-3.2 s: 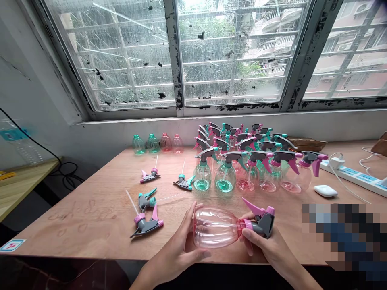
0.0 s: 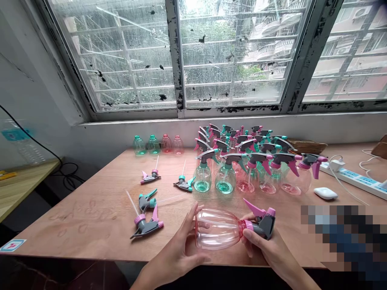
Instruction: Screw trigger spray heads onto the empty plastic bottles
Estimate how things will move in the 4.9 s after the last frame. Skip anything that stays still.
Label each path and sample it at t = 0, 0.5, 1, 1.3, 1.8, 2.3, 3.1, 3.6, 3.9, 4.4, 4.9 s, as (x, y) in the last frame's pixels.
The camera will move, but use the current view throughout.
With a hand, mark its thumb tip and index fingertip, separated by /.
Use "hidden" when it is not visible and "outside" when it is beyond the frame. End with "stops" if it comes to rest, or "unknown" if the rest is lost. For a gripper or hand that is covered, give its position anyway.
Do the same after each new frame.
left hand: (208, 257)/(196, 204) (206, 253)/(197, 204) (209, 257)/(198, 204) (209, 261)/(195, 203) (208, 258)/(195, 203) (206, 254)/(195, 204) (206, 254)/(197, 205) (208, 259)/(197, 204) (209, 261)/(196, 205) (205, 249)/(198, 206) (206, 253)/(197, 206)

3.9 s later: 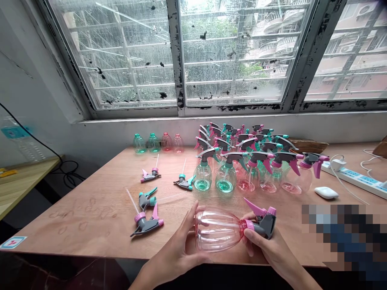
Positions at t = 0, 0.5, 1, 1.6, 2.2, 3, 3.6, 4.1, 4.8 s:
left hand: (209, 259)/(197, 203) (205, 247)/(198, 204) (206, 252)/(197, 204) (207, 256)/(197, 204) (206, 253)/(196, 203) (209, 256)/(196, 202) (207, 255)/(196, 203) (208, 259)/(197, 204) (208, 256)/(197, 204)

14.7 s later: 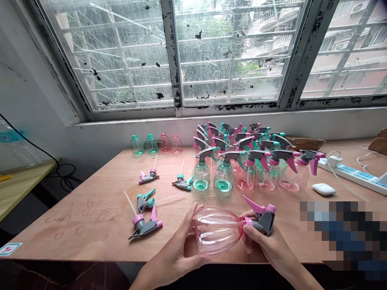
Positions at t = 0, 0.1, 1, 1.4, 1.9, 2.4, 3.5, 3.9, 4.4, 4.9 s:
left hand: (207, 260)/(196, 204) (206, 258)/(196, 204) (207, 261)/(195, 204) (206, 256)/(197, 205) (205, 251)/(196, 204) (206, 252)/(196, 203) (206, 252)/(196, 204) (207, 257)/(196, 204) stops

